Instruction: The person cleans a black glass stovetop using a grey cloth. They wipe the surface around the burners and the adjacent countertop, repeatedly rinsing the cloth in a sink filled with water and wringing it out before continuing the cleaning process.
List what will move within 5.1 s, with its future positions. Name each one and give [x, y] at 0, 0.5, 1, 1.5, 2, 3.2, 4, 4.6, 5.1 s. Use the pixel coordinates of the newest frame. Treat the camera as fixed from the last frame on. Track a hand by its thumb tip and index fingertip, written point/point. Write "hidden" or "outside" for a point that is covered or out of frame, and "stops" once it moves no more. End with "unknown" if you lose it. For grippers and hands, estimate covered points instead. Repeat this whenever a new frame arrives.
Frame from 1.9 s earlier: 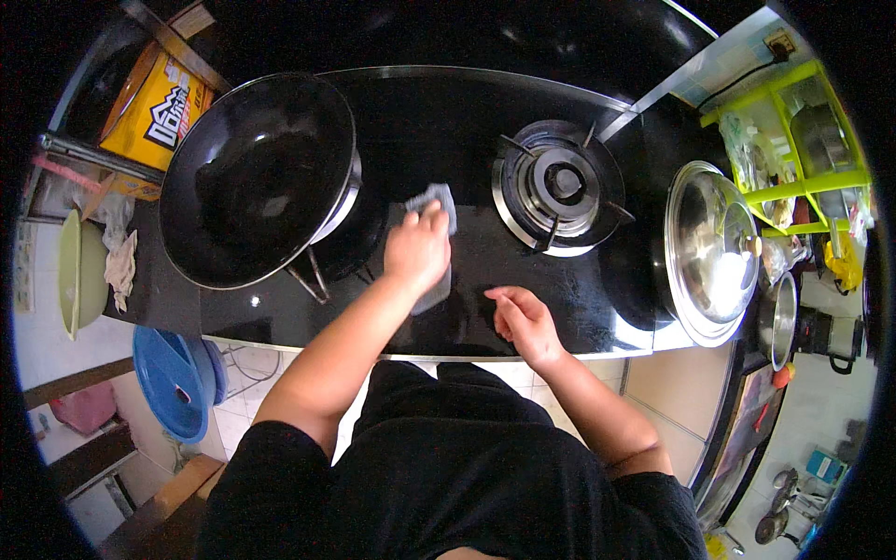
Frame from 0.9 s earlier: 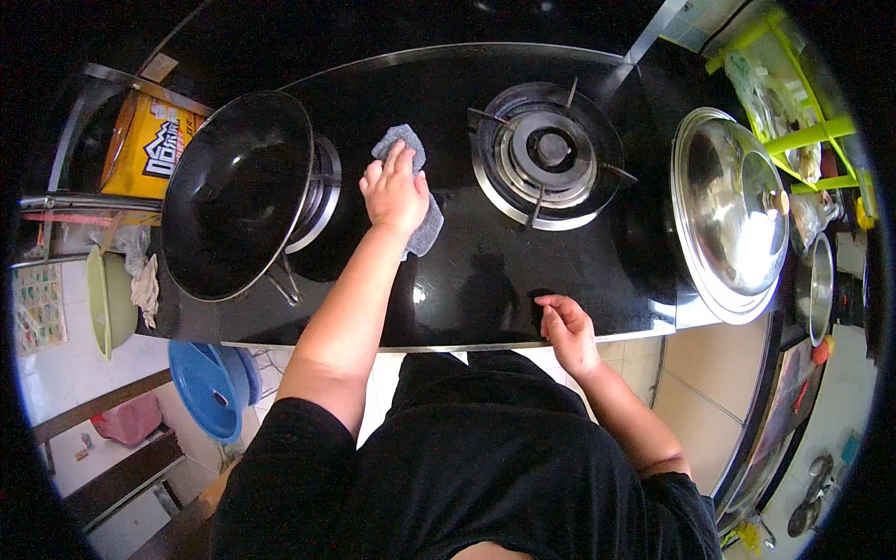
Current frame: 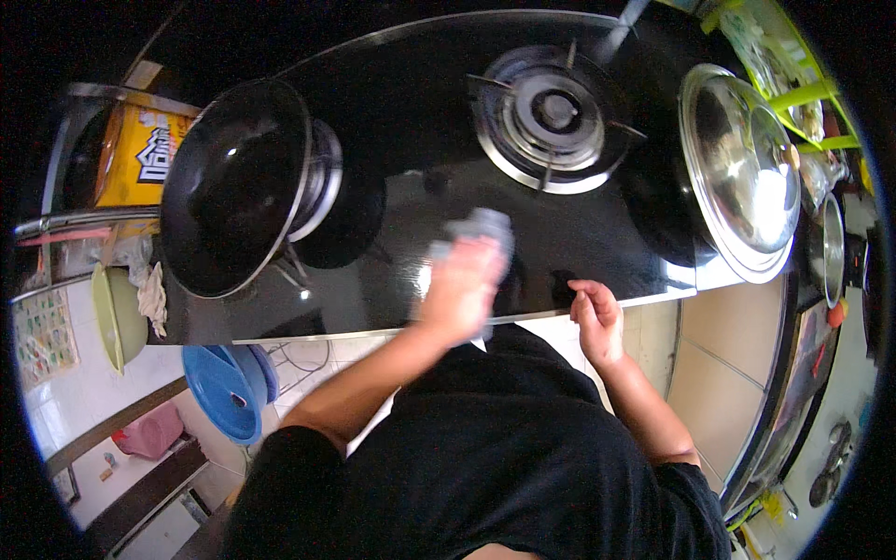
grey cleaning cloth: [473, 252] [298, 306] [313, 287] [398, 278] [426, 70] [459, 76] [431, 76] [395, 110] [578, 32]
left hand: [484, 287]/[495, 250] [295, 294]/[281, 272] [335, 295]/[312, 273] [350, 296]/[347, 281] [373, 303]/[359, 285] [376, 306]/[361, 286] [378, 306]/[362, 287] [379, 305]/[360, 285] [373, 310]/[356, 287]
right hand: [577, 295]/[570, 287] [463, 305]/[452, 299] [375, 335]/[367, 313] [398, 280]/[383, 251] [415, 68]/[405, 60] [475, 85]/[471, 77] [453, 82]/[436, 74] [441, 106]/[385, 90] [583, 39]/[582, 44]

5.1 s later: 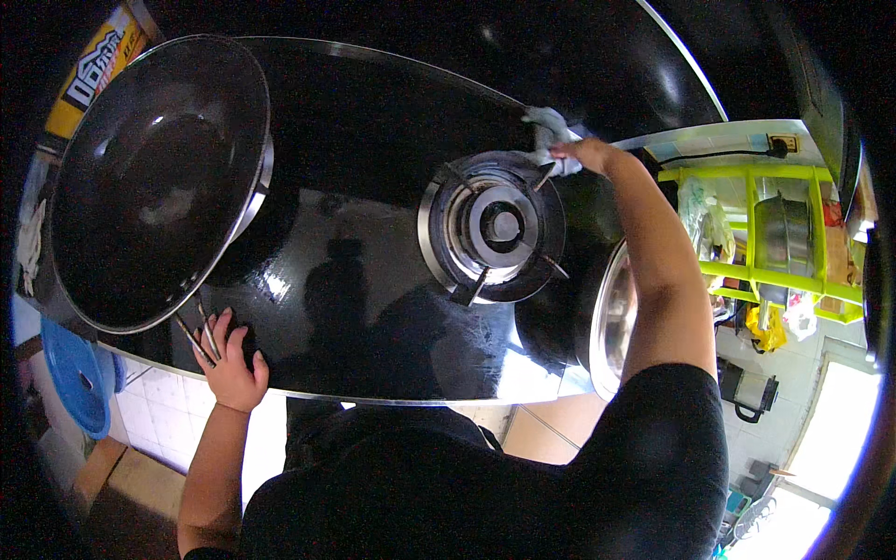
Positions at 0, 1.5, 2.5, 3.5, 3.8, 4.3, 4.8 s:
grey cleaning cloth: [553, 140] [583, 212] [553, 162] [444, 359] [515, 353] [571, 240] [544, 292]
steel pot with domed lid: [612, 319] [647, 339] [660, 344] stops
left hand: [254, 354]/[241, 327] [250, 335]/[240, 311] [245, 352]/[229, 324] [254, 334]/[245, 309] [250, 335]/[241, 310] [247, 345]/[233, 318] [242, 352]/[230, 326]
right hand: [554, 148]/[547, 149] [602, 379]/[607, 354] [544, 164]/[542, 145] [457, 365]/[452, 346] [561, 356]/[574, 344] [572, 230]/[583, 214] [541, 292]/[550, 267]

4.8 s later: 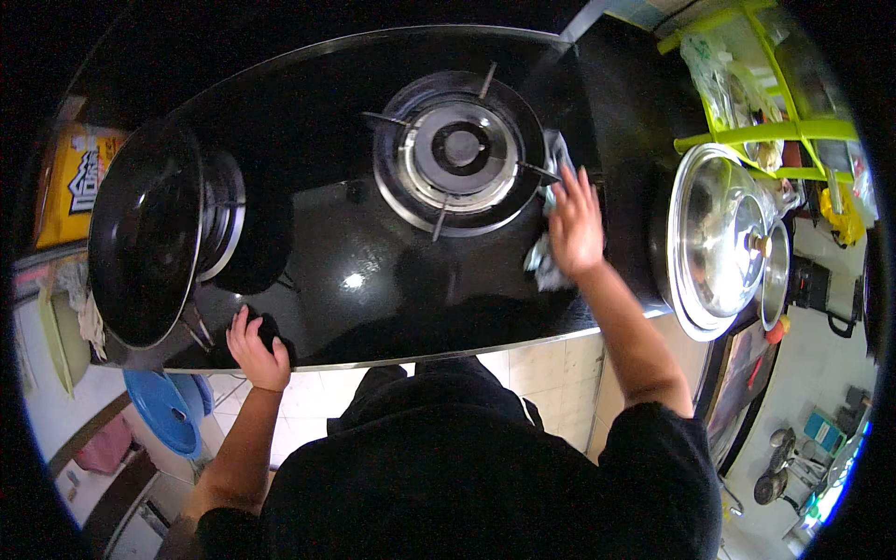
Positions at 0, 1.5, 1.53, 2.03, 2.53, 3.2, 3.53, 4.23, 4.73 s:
grey cleaning cloth: [554, 210] [419, 316] [425, 312] [325, 252] [521, 305] [183, 337] [249, 336] [578, 290] [296, 316]
left hand: [275, 340]/[258, 319] [293, 325]/[274, 304] [294, 325]/[274, 305] [286, 331]/[264, 311] [295, 413]/[289, 402] [320, 462]/[320, 458] [300, 436]/[299, 432] [340, 392]/[339, 386] [316, 439]/[316, 433]
right hand: [556, 212]/[555, 180] [429, 334]/[402, 317] [430, 324]/[404, 304] [313, 248]/[294, 222] [505, 288]/[517, 260] [185, 357]/[170, 341] [255, 356]/[233, 342] [576, 277]/[588, 254] [290, 326]/[274, 292]

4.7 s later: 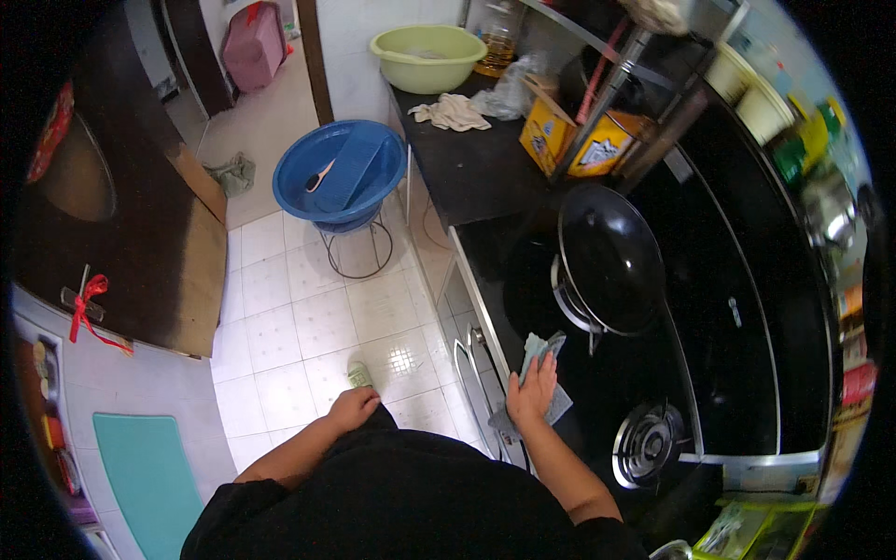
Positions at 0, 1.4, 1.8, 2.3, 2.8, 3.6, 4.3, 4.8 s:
grey cleaning cloth: [535, 385] [409, 139] [428, 140] [485, 128] [462, 101] [453, 89] [534, 204] [495, 203]
light green plastic basin holding a bag of food: [428, 57] [428, 57] [430, 51] [414, 73] [371, 88] [379, 71] [421, 44] [428, 50]
crumpled off-white rag: [449, 113] [449, 113] [449, 113] [514, 103] stops
left hand: [378, 401]/[378, 397] [348, 159]/[350, 162] [400, 61]/[402, 77] [353, 84]/[355, 91] [299, 108]/[300, 118] [304, 93]/[304, 100] [355, 44]/[359, 56] [282, 170]/[287, 178]
right hand: [515, 377]/[538, 358] [418, 132]/[416, 119] [401, 142]/[405, 130] [469, 129]/[484, 118] [448, 101]/[459, 93] [448, 96]/[450, 90] [516, 215]/[531, 198] [468, 203]/[492, 192]

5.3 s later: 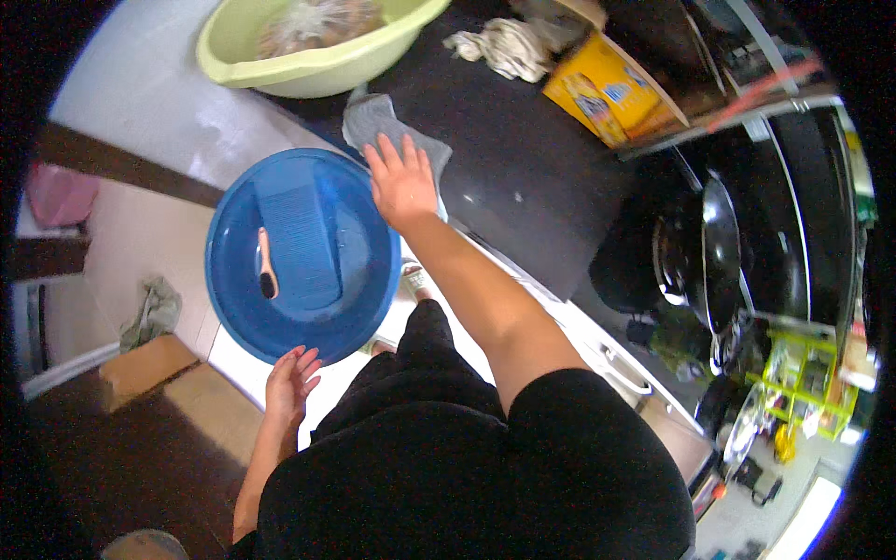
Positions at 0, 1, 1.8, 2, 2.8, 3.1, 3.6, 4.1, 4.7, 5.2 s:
grey cleaning cloth: [395, 143] [631, 312] [626, 470] [643, 499] [614, 552] [649, 550] [649, 558] [637, 535] [649, 545] [636, 537]
left hand: [292, 353]/[302, 348] [477, 334]/[475, 332] [559, 337]/[553, 339] [607, 384]/[599, 385] [645, 487]/[639, 486] [654, 544]/[648, 542] [664, 551]/[661, 550] [632, 541]/[634, 536] [649, 540]/[644, 543] [645, 537]/[642, 532]
right hand: [380, 181]/[377, 149] [624, 327]/[626, 314] [633, 487]/[634, 474] [635, 523]/[646, 509] [614, 559]/[616, 554] [647, 556]/[648, 553] outside [624, 541]/[629, 539] [654, 549]/[655, 548] [630, 544]/[629, 543]

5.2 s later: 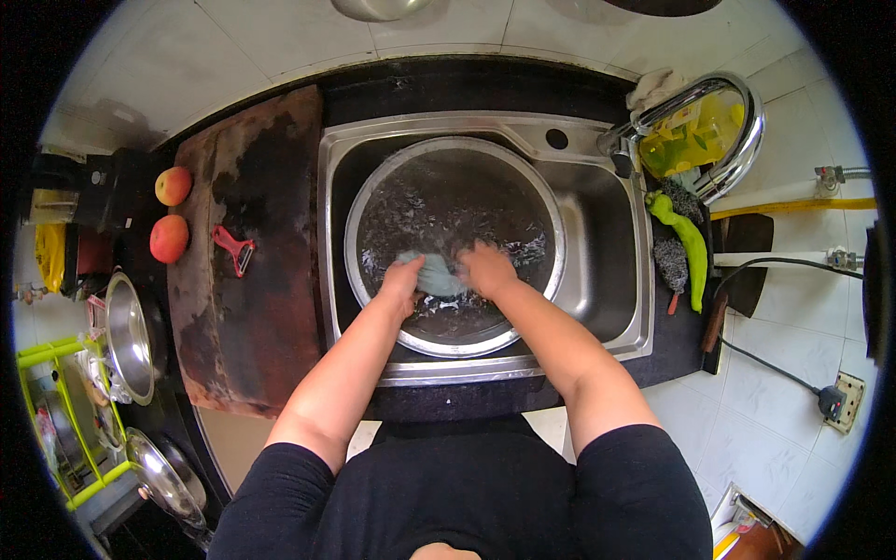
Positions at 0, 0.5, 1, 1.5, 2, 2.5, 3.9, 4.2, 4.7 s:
grey cleaning cloth: [437, 274] [435, 270] [435, 265] [430, 267] [454, 266] [442, 260] [430, 284] [422, 289] [428, 291]
small red-handled utensil: [673, 302] [673, 302] [673, 302] [673, 302] [673, 302] [673, 302] [672, 296] [613, 275] [485, 236]
left hand: [422, 251]/[419, 252] [426, 250]/[443, 242] [418, 245]/[421, 251] [411, 230]/[430, 234] [433, 286]/[422, 263] [430, 251]/[429, 242] [409, 260]/[414, 259] [435, 278]/[406, 264] [408, 264]/[411, 264]
right hand: [465, 264]/[468, 250] [401, 311]/[401, 300] [467, 262]/[468, 247] [444, 270]/[430, 255] [484, 273]/[489, 254] [457, 237]/[437, 238] [672, 295]/[686, 284] [691, 307]/[699, 300] [502, 264]/[503, 264]

